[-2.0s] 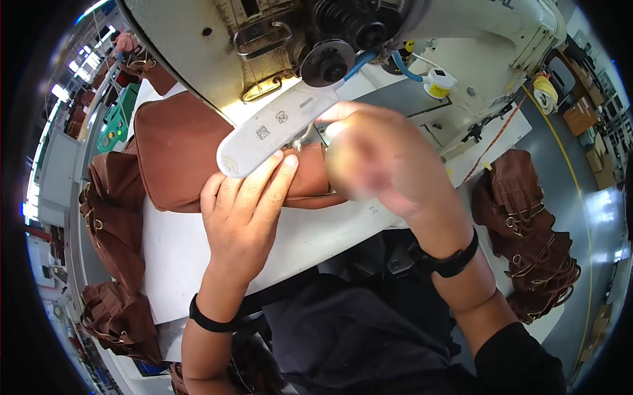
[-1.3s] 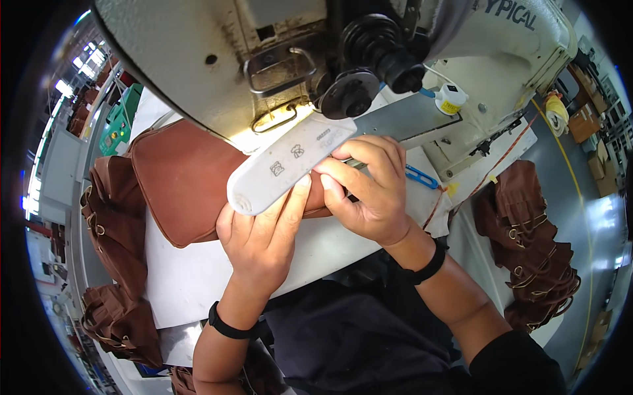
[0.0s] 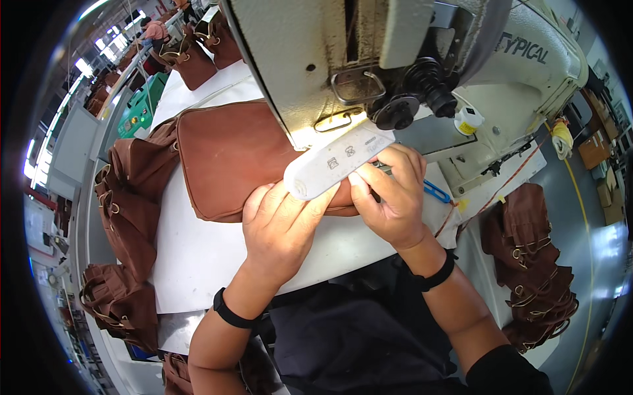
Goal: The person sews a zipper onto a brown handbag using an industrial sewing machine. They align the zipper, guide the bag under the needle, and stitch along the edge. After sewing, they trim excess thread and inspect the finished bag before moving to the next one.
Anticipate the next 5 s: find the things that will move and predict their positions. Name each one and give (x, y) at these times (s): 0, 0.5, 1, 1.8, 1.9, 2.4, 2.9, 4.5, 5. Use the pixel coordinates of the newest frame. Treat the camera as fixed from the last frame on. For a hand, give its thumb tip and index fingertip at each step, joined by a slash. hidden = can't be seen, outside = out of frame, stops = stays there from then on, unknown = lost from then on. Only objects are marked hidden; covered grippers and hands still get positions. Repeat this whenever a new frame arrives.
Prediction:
brown handbag with gold zipper: (252, 163) (236, 168) (228, 166) (318, 169) (317, 178) (306, 160) (309, 156) (323, 179) (320, 184)
left hand: (311, 205)/(328, 182) (312, 201)/(328, 179) (304, 204)/(329, 175) (317, 187)/(298, 136) (307, 199)/(307, 157) (316, 192)/(323, 173) (313, 191)/(315, 176) (313, 199)/(315, 183) (309, 187)/(312, 173)
right hand: (355, 177)/(351, 165) (351, 178)/(349, 165) (354, 173)/(349, 161) (346, 128)/(355, 137) (345, 129)/(355, 137) (357, 148)/(365, 148) (343, 156)/(361, 148) (337, 184)/(326, 192) (337, 190)/(324, 195)

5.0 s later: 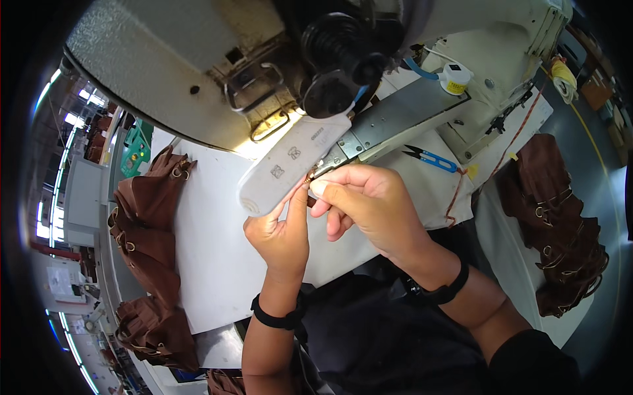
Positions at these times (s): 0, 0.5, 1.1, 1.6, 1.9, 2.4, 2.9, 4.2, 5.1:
brown handbag with gold zipper: (309, 183) (310, 177) (305, 186) (291, 154) (239, 114) (238, 111) (311, 186) (309, 183) (246, 114)
left hand: (300, 187)/(300, 172) (297, 182)/(301, 168) (296, 184)/(297, 170) (297, 178)/(302, 164) (300, 190)/(300, 174) (297, 188)/(298, 171) (290, 184)/(298, 166) (288, 183)/(299, 163) (298, 183)/(302, 166)
right hand: (325, 186)/(315, 193) (351, 219)/(351, 220) (349, 220)/(349, 219) (361, 216)/(355, 215) unknown

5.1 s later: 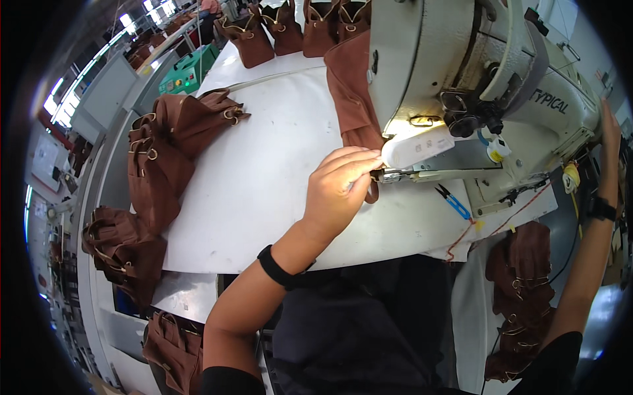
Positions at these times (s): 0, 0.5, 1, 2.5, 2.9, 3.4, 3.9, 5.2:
brown handbag with gold zipper: (351, 99) (359, 91) (356, 172) (308, 159) (353, 268) (350, 256) (349, 248) (336, 235)
sewing machine handwheel: (599, 107) (606, 121) hidden hidden hidden hidden hidden hidden
left hand: (363, 171)/(375, 160) (377, 188)/(386, 160) (345, 149)/(358, 130) (241, 165)/(251, 149) (298, 154)/(303, 144) (355, 162)/(356, 165) (361, 157)/(361, 151) (356, 126)/(353, 115)
right hand: (603, 96)/(595, 100) (614, 144)/(608, 138) (409, 157)/(400, 159) (382, 197)/(362, 202) (399, 201)/(375, 198) (388, 224)/(384, 239) (388, 227)/(389, 243) (414, 246)/(402, 260)

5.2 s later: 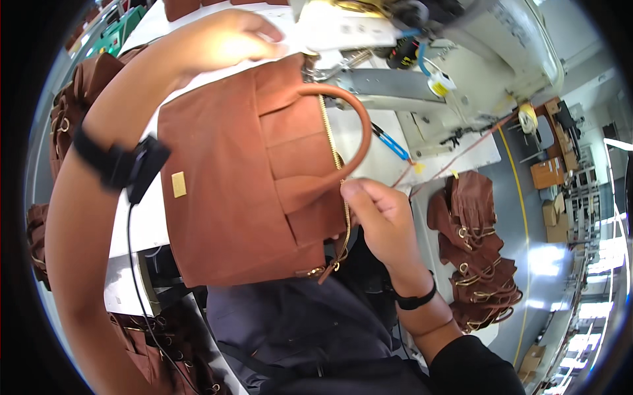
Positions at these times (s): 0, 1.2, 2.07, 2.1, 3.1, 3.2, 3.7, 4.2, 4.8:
brown handbag with gold zipper: (252, 178) (275, 176) (296, 178) (298, 172) (274, 148) (271, 147) (270, 145) (267, 134) (254, 127)
left hand: (278, 50)/(276, 44) (298, 239)/(315, 236) (319, 206)/(334, 159) (311, 209)/(325, 158) (350, 244)/(302, 160) (348, 242)/(300, 158) (345, 225)/(299, 136) (334, 205)/(295, 118) (321, 180)/(310, 131)
right hand: (348, 185)/(335, 204) (330, 215)/(327, 239) (327, 217)/(332, 241) (325, 218)/(331, 242) (328, 215)/(332, 239) (322, 215)/(328, 238) (321, 197)/(327, 220) (320, 175)/(325, 201) (314, 155)/(318, 179)

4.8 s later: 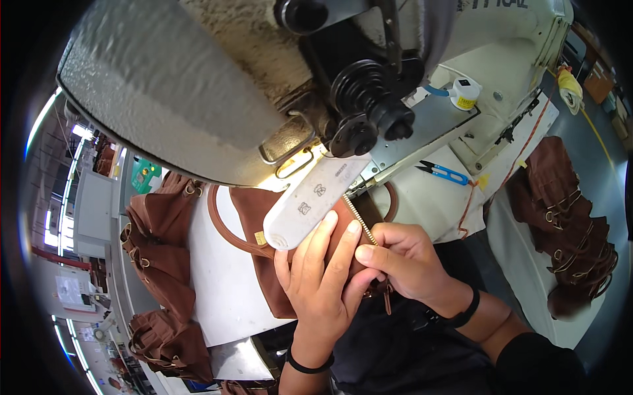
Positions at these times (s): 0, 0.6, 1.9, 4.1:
brown handbag with gold zipper: (297, 247) (274, 217) (265, 221) (270, 198)
left hand: (375, 267)/(349, 225) (350, 219)/(324, 199) (321, 215)/(327, 202) (319, 203)/(325, 184)
right hand: (360, 249)/(373, 266) (344, 200)/(350, 223) (347, 201)/(342, 211) unknown

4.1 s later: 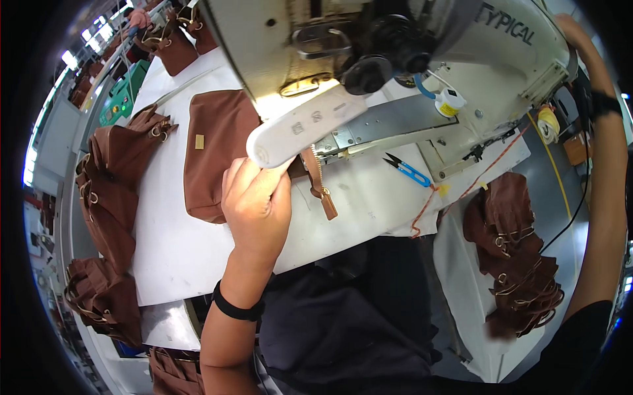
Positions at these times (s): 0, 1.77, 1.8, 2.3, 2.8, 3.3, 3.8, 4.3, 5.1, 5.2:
brown handbag with gold zipper: (232, 153) (224, 153) (223, 154) (236, 145) (238, 178) (236, 199) (241, 219) (261, 243) (279, 247) (279, 247)
sewing machine handwheel: (568, 51) (544, 54) (543, 52) (555, 55) hidden hidden hidden hidden hidden hidden
left hand: (278, 169)/(289, 151) (284, 167)/(293, 149) (283, 167)/(293, 149) (301, 163)/(306, 141) (270, 129)/(290, 106) (275, 141)/(290, 116) (281, 145)/(260, 165) (271, 161)/(275, 148) (262, 149)/(271, 149) (262, 149)/(272, 151)
right hand: outside (552, 35)/(547, 33) (549, 34)/(544, 31) (575, 93)/(573, 85) (358, 159)/(339, 151) (315, 133)/(300, 134) (311, 134)/(305, 150) (334, 166)/(343, 145) (365, 142)/(353, 122) (352, 157)/(335, 145)

